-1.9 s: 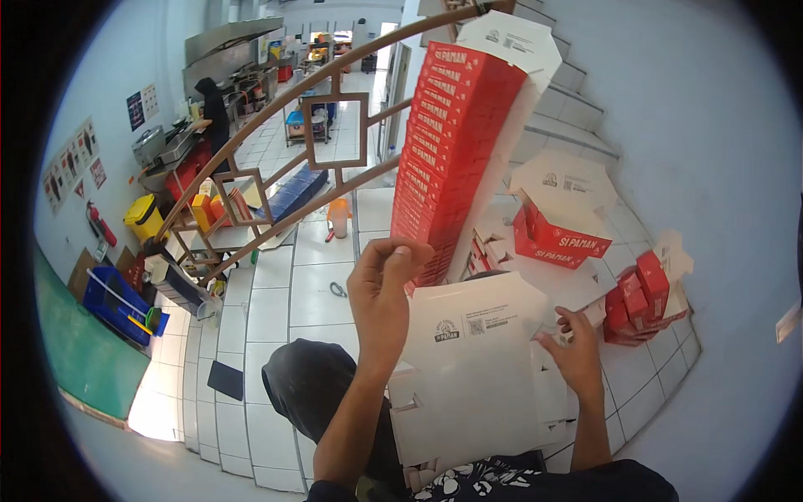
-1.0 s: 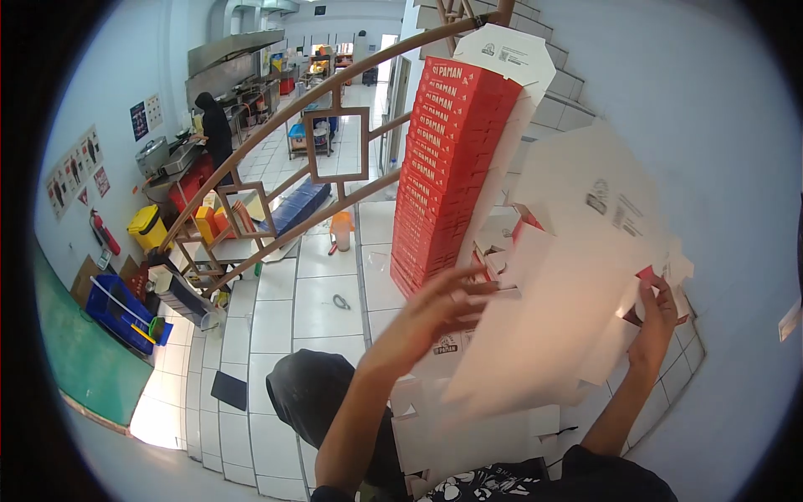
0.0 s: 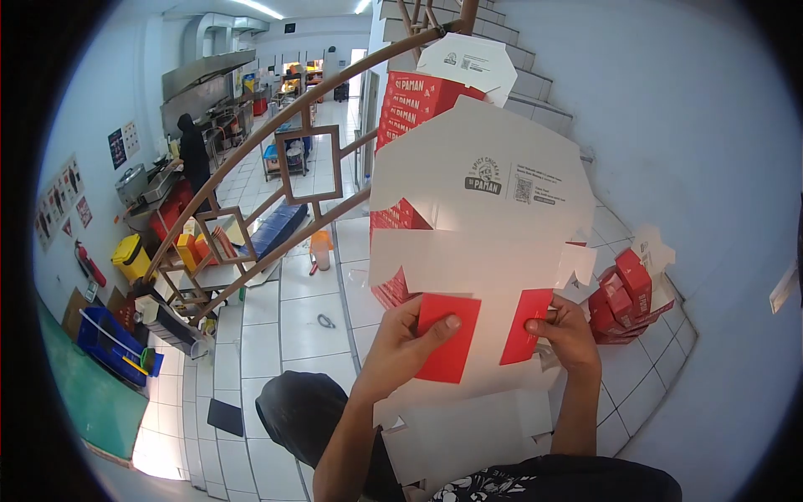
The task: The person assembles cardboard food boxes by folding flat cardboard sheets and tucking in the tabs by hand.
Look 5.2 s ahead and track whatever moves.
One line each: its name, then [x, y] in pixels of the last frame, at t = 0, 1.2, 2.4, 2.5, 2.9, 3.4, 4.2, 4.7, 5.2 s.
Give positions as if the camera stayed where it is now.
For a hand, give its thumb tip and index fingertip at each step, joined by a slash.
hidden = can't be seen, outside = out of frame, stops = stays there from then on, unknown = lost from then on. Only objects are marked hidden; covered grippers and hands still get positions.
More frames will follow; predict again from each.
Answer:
red and white cardboard food box: [483, 270] [387, 250] [405, 245] [402, 238] [396, 235] [416, 237] [423, 286] [476, 330] [455, 312]
left hand: [454, 315]/[456, 306] [358, 282]/[368, 265] [444, 309]/[418, 282] [443, 311]/[414, 286] [448, 310]/[416, 294] [464, 320]/[432, 282] [425, 348]/[435, 328] [453, 340]/[449, 267] [429, 308]/[428, 271]
right hand: [526, 325]/[528, 295] [466, 344]/[505, 291] [457, 341]/[464, 302] [458, 342]/[469, 301] [480, 328]/[493, 306] [469, 341]/[477, 306] [535, 420]/[540, 392] [477, 325]/[492, 256] [444, 316]/[456, 251]

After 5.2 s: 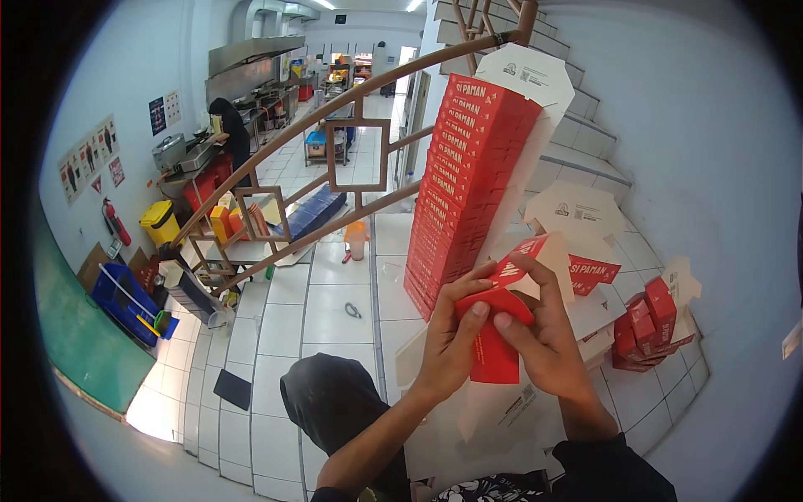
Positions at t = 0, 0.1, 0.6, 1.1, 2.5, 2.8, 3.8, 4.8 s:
red and white cardboard food box: [508, 314] [509, 311] [507, 306] [502, 304] [527, 299] [506, 249] [496, 245] [529, 250]
left hand: [484, 307]/[486, 271] [489, 309]/[478, 264] [494, 329]/[468, 254] [473, 321]/[461, 256] [467, 329]/[461, 273] [392, 294]/[428, 255] [375, 268]/[414, 258] [442, 275]/[444, 246]
right hand: [500, 315]/[516, 256] [501, 312]/[522, 254] [517, 287]/[511, 270] [499, 294]/[504, 265] [484, 342]/[483, 311] [505, 361]/[478, 346] [569, 313]/[577, 287] [539, 324]/[549, 306]

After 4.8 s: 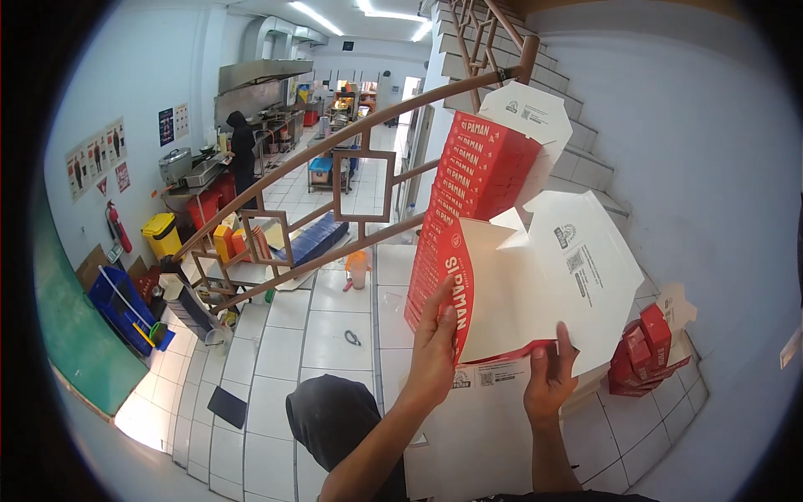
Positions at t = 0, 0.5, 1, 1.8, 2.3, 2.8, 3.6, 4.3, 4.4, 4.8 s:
red and white cardboard food box: [527, 282] [535, 279] [535, 284] [529, 280] [530, 280] [527, 277] [531, 280] [510, 296] [505, 302] [511, 310]
left hand: [447, 305]/[449, 278] [495, 329]/[459, 282] [498, 333]/[461, 297] [502, 345]/[454, 290] [505, 344]/[456, 287] [507, 345]/[456, 285] [512, 351]/[462, 287] [413, 299]/[436, 286] [402, 302]/[436, 291] [408, 305]/[434, 290]
right hand: [536, 350]/[545, 333] [545, 341]/[553, 327] [539, 345]/[546, 331] [540, 337]/[545, 325] [530, 345]/[535, 329] [532, 345]/[538, 328] [528, 344]/[531, 330] [550, 369]/[540, 365] [535, 380]/[524, 378] [550, 386]/[538, 381]

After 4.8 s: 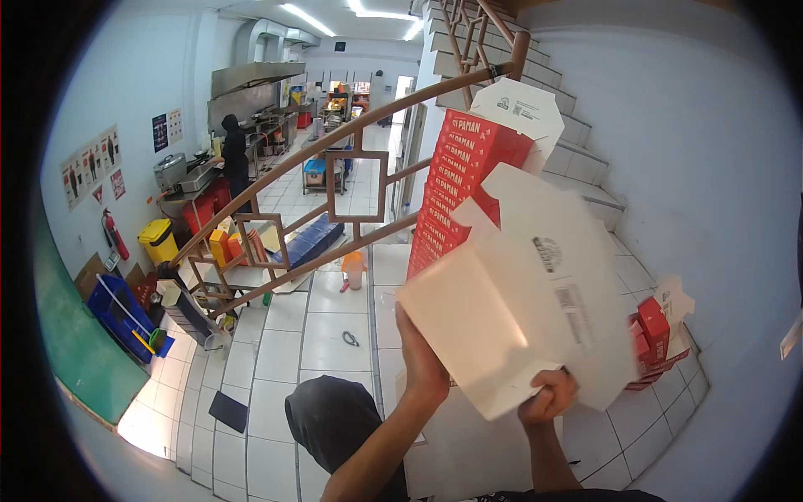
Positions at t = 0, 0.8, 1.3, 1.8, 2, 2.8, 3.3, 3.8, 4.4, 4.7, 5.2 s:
red and white cardboard food box: [504, 307] [519, 276] [556, 298] [543, 322] [543, 304] [543, 326] [545, 318] [550, 334] [516, 330] [529, 328] [530, 335]
left hand: [401, 305]/[427, 289] [471, 321]/[449, 273] [519, 360]/[515, 308] [499, 346]/[497, 313] [511, 347]/[488, 293] [490, 349]/[479, 296] [500, 352]/[490, 296] [512, 360]/[490, 300] [479, 331]/[449, 279] [474, 326]/[451, 280] [489, 343]/[458, 289]
right hand: [546, 383]/[534, 378] [590, 330]/[593, 315] [577, 339]/[573, 309] [516, 356]/[519, 330] [542, 329]/[538, 306] [503, 353]/[525, 325] [520, 350]/[542, 315] [526, 347]/[544, 313] [597, 323]/[608, 305] [595, 320]/[591, 299] [612, 343]/[614, 328]

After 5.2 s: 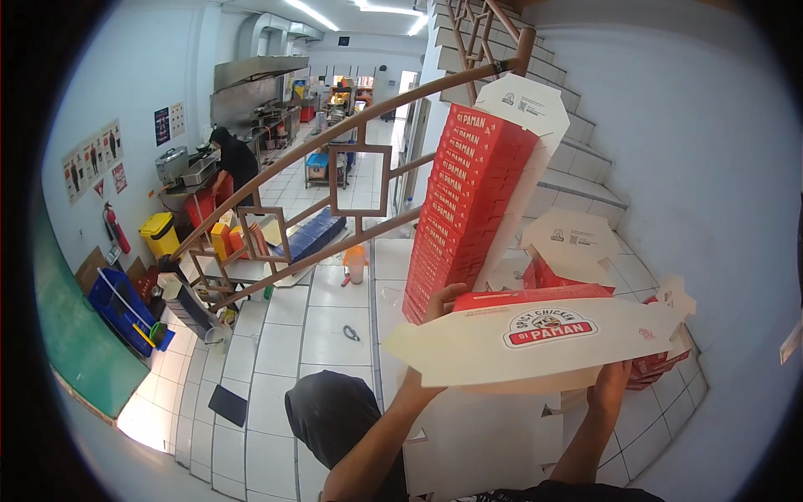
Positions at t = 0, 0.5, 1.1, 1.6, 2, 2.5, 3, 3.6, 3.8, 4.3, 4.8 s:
red and white cardboard food box: [533, 333] [529, 341] [537, 327] [531, 329] [549, 322] [607, 245] [568, 260] stops
red and white cardboard box sheet: [483, 433] [483, 433] [483, 433] [483, 433] [483, 433] [483, 433] [483, 433] [466, 402] [463, 401] [475, 392] [475, 380]
left hand: [492, 340]/[461, 285] [483, 340]/[464, 298] [472, 325]/[463, 289] [458, 300]/[458, 275] [456, 295]/[459, 285] [481, 318]/[473, 299] [483, 323]/[473, 306] [437, 305]/[438, 289] [440, 306]/[440, 289] [448, 305]/[444, 289] [448, 306]/[444, 290]
right hand: [614, 342]/[616, 327] [622, 350]/[623, 332] [619, 350]/[617, 327] [620, 339]/[610, 322] [633, 317]/[625, 297] [648, 242]/[636, 248] [548, 388]/[562, 364] [539, 416]/[553, 384] [539, 423]/[552, 385] [571, 417]/[578, 404] [594, 406]/[602, 380]

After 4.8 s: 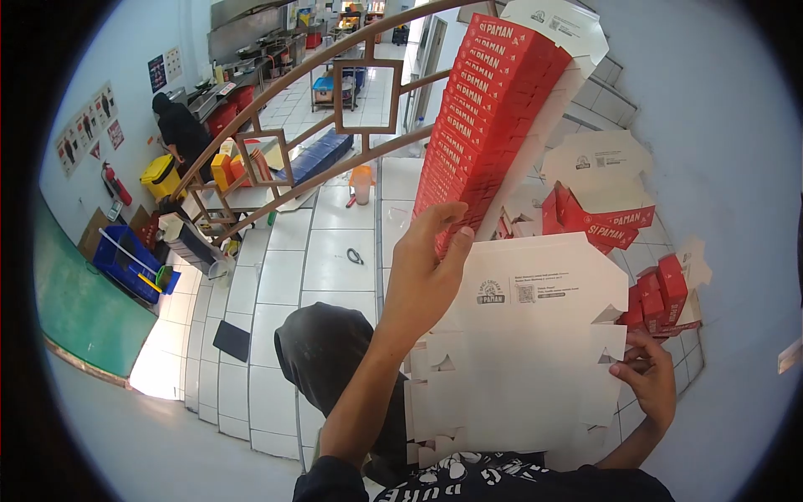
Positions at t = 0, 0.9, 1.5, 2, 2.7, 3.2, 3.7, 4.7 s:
red and white cardboard box sheet: [514, 349] [498, 387] [581, 330] [578, 335] [656, 235] [525, 204] [525, 173] [474, 179]
left hand: [466, 230]/[462, 210] [473, 241]/[464, 218] [519, 270]/[525, 256] [516, 254]/[531, 252] [517, 264]/[517, 276] [452, 215]/[480, 214] [470, 227]/[472, 208] [429, 219]/[444, 217]
right hand: [614, 367]/[625, 339] [620, 371]/[627, 337] [657, 307]/[673, 282] [638, 304]/[666, 277] [595, 303]/[597, 296] [631, 284]/[652, 267] [547, 304]/[552, 279] [532, 304]/[547, 274]

